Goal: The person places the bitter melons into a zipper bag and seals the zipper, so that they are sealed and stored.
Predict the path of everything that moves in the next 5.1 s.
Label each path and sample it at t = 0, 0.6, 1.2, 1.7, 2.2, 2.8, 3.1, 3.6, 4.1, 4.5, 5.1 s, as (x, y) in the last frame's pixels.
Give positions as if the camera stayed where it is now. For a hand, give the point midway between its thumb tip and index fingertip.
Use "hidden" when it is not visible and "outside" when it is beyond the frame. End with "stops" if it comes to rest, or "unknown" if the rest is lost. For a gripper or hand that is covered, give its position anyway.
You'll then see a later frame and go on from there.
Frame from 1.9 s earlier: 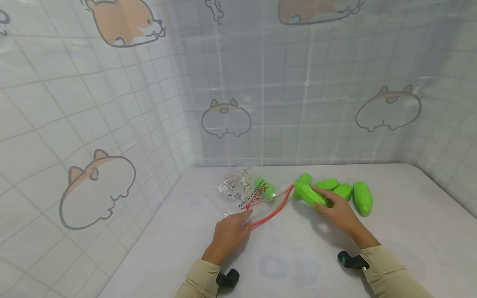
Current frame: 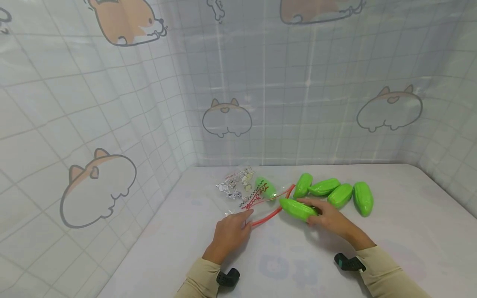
green bitter melon: (297, 209) (294, 210) (285, 207) (282, 204) (280, 202) (280, 202) (279, 202) (279, 201) (277, 198) stops
right hand: (293, 212) (289, 212) (279, 209) (276, 206) (273, 204) (278, 208) (277, 214) (276, 222) (274, 220) stops

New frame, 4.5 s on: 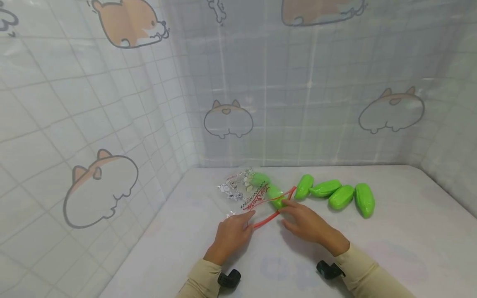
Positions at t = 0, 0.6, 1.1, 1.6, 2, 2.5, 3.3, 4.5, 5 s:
right hand: (272, 219) (273, 222) (269, 222) (267, 220) (266, 220) (268, 219) (305, 201) (354, 191) (362, 193)

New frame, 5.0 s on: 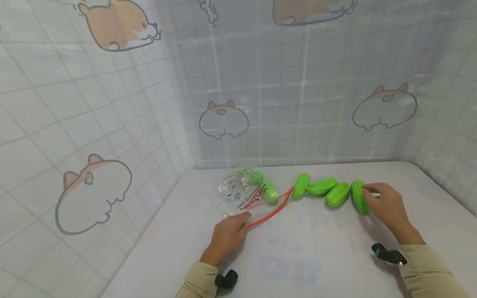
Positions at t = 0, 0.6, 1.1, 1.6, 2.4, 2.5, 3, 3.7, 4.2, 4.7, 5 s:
green bitter melon: (360, 197) (360, 197) (362, 196) (363, 188) (338, 184) (335, 185) (326, 190) (310, 197) (302, 207) (294, 213) (288, 217)
right hand: (358, 190) (354, 194) (357, 194) (360, 185) (337, 184) (333, 186) (322, 191) (308, 200) (298, 209) (291, 215) (285, 218)

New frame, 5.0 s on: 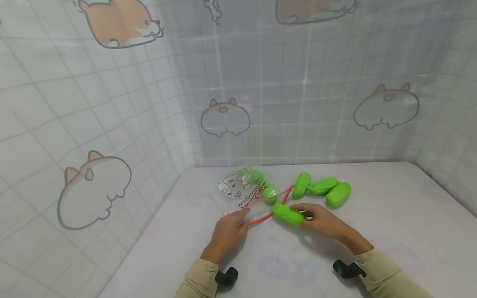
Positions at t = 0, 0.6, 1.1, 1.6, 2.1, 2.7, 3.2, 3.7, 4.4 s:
green bitter melon: (289, 216) (280, 217) (273, 213) (270, 211) (268, 209) (268, 208) (266, 207) (264, 204) (263, 202)
right hand: (286, 217) (275, 219) (268, 216) (263, 213) (262, 211) (265, 223) (264, 230) (259, 224) (259, 227)

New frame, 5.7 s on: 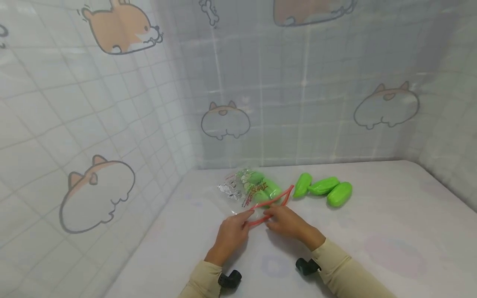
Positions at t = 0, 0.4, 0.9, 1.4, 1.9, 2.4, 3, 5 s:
right hand: (256, 220) (253, 221) (252, 220) (253, 221) (259, 215) (279, 204) (323, 190) unknown

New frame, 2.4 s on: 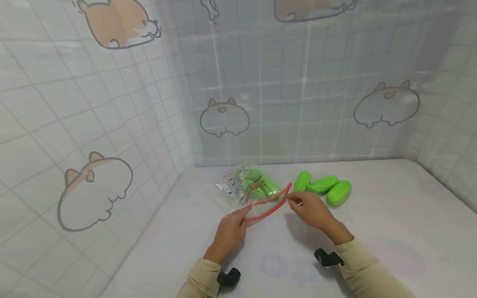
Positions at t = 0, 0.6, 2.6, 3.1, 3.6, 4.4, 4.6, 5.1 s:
green bitter melon: (338, 192) (338, 192) hidden (339, 191) (333, 192) (315, 200) (310, 203) (303, 209)
right hand: (279, 202) (323, 188) unknown

